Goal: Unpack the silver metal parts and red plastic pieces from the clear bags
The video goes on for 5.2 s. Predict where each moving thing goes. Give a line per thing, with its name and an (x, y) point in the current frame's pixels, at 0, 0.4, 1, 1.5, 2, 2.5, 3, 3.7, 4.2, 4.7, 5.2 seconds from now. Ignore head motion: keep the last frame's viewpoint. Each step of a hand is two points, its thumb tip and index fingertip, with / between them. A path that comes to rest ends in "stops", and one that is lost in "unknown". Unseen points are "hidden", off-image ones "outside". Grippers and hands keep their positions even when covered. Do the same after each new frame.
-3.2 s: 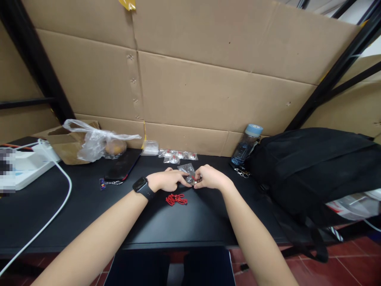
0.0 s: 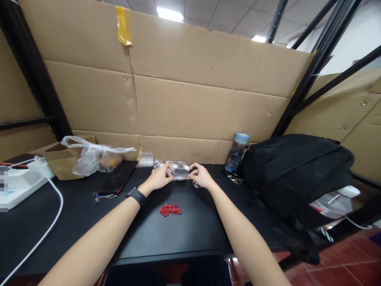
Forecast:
round silver metal disc: hidden hidden hidden hidden hidden hidden (195, 181) (196, 179) (189, 175) (183, 170) (181, 171)
small red loop: hidden hidden hidden hidden hidden hidden (174, 205) (176, 183) (177, 174) (179, 168) (179, 170)
left hand: (173, 178)/(173, 172) (172, 179)/(176, 179) (173, 174)/(174, 176) (174, 176)/(175, 177) (172, 178)/(175, 180) (175, 203)/(174, 202) (175, 205)/(173, 204) (178, 184)/(177, 185) (178, 176)/(178, 175) (179, 170)/(181, 170) (179, 170)/(181, 170)
right hand: (189, 177)/(189, 171) (187, 181)/(183, 179) (187, 175)/(184, 174) (185, 178)/(183, 173) (188, 173)/(186, 174) (191, 185)/(190, 175) (197, 187)/(194, 178) (198, 186)/(195, 177) (190, 183)/(189, 172) (180, 179)/(183, 168) (182, 172)/(183, 172)

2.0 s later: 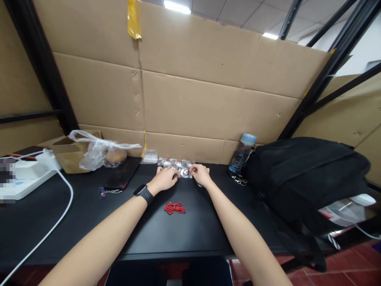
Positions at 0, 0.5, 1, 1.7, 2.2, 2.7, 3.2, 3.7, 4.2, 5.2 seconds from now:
round silver metal disc: hidden hidden (199, 180) (201, 178) (194, 174) (189, 169) (187, 170) (184, 172) (184, 180) (183, 182)
small red loop: hidden hidden (179, 203) (181, 182) (182, 173) (184, 168) (184, 169) (185, 174) (185, 179) (183, 180)
left hand: (176, 177)/(179, 178) (179, 202)/(179, 200) (179, 204)/(178, 202) (182, 183)/(182, 184) (183, 174)/(183, 174) (184, 168)/(185, 169) (184, 169)/(186, 169) (182, 173)/(188, 169) (184, 183)/(184, 179) (177, 203)/(176, 200)
right hand: (192, 172)/(190, 173) (194, 184)/(194, 174) (201, 187)/(197, 177) (202, 186)/(200, 176) (195, 182)/(194, 171) (186, 178)/(188, 167) (188, 171)/(188, 171) (189, 176)/(188, 177) (188, 177)/(187, 179) (200, 186)/(198, 179)

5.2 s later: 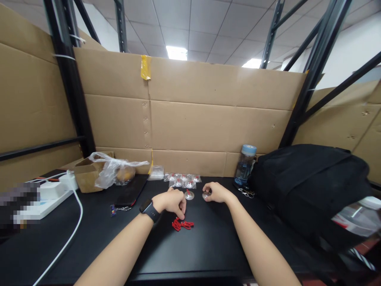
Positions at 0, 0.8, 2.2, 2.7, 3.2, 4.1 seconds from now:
round silver metal disc: (189, 195) (189, 195) (189, 195) (189, 195) (188, 195) (188, 183)
round silver metal disc: (207, 195) (189, 180) (189, 182) (191, 188) (188, 185) (188, 182)
small red loop: (182, 220) (185, 180) (188, 182) (190, 189) (185, 188) hidden
left hand: (185, 219)/(183, 215) (187, 181)/(187, 182) (190, 182)/(190, 182) (190, 192)/(192, 188) (184, 189)/(184, 191) (185, 185)/(184, 186)
right hand: (207, 201)/(204, 193) (193, 186)/(194, 177) (192, 182)/(192, 186) (193, 187)/(193, 188) (192, 190)/(188, 186) (192, 187)/(192, 180)

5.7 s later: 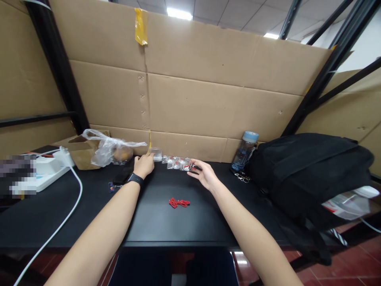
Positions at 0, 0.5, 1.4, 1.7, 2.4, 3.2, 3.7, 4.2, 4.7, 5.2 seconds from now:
round silver metal disc: (190, 167) (191, 167) (191, 165) (193, 164) (197, 164) (197, 178) (195, 179) (190, 180) (189, 179) (189, 174)
round silver metal disc: (190, 165) (191, 166) (191, 164) (193, 163) (197, 162) (197, 176) (195, 177) (190, 178) (189, 177) (189, 173)
small clear plastic bag: hidden hidden (156, 151) (158, 150) (190, 179) (189, 179) stops
left hand: (153, 161)/(156, 156) (154, 161)/(154, 159) (153, 155)/(152, 156) (155, 150)/(155, 149) (188, 183)/(191, 184) (184, 194)/(192, 188) (181, 194)/(192, 189) stops
right hand: (194, 163)/(192, 160) (193, 166)/(192, 160) (194, 165)/(193, 159) (194, 165)/(195, 158) (197, 165)/(197, 157) (197, 186)/(195, 180) (193, 188)/(193, 180) (193, 184)/(191, 179) (190, 184)/(187, 176) (188, 178)/(189, 168)

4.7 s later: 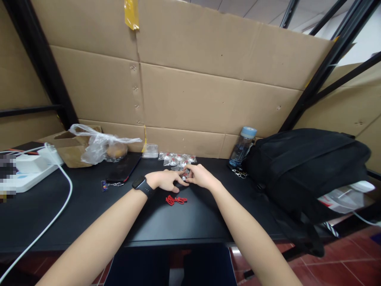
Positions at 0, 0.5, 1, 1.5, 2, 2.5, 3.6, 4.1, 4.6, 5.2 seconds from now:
round silver metal disc: (186, 176) (186, 170) (183, 167) (181, 168) (182, 169) (183, 165) (183, 166) (183, 168) (188, 164) (192, 164)
round silver metal disc: (186, 174) (186, 170) (183, 167) (181, 168) (182, 168) (183, 164) (183, 165) (183, 168) (188, 164) (192, 163)
small clear plastic bag: (184, 176) (183, 176) (180, 175) (181, 175) (182, 175) (183, 167) (183, 167) (183, 168) (188, 164) (192, 164)
left hand: (177, 192)/(188, 186) (176, 193)/(187, 187) (170, 176)/(179, 175) (175, 177)/(178, 171) (176, 179)/(179, 172) (177, 173)/(176, 172) (175, 170)/(177, 172) (176, 168)/(175, 172) (179, 167)/(182, 164) (169, 170)/(172, 170)
right hand: (187, 181)/(184, 172) (185, 174)/(186, 165) (189, 172)/(188, 168) (188, 178)/(184, 171) (188, 177)/(185, 170) (188, 174)/(189, 175) (188, 172)/(184, 172) (189, 170)/(187, 166) (194, 165)/(195, 159) (201, 165)/(201, 159)

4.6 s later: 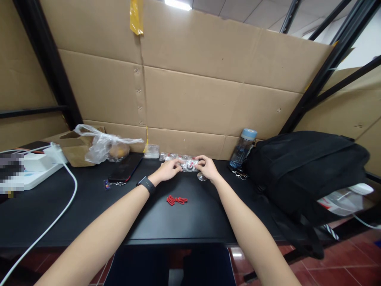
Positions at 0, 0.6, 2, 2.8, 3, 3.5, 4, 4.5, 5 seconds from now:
round silver metal disc: (202, 176) (202, 176) (188, 163) (187, 160) (186, 160) (187, 163) (184, 162) stops
left hand: (180, 168)/(183, 165) (170, 170)/(173, 171) (185, 165)/(186, 166) (184, 161)/(185, 161) (184, 161)/(186, 161) (186, 162)/(187, 162) stops
right hand: (195, 165)/(195, 160) (202, 166)/(202, 160) (188, 170)/(189, 159) (186, 169)/(189, 158) (187, 168)/(190, 160) (190, 163)/(190, 163) (187, 167)/(188, 166) stops

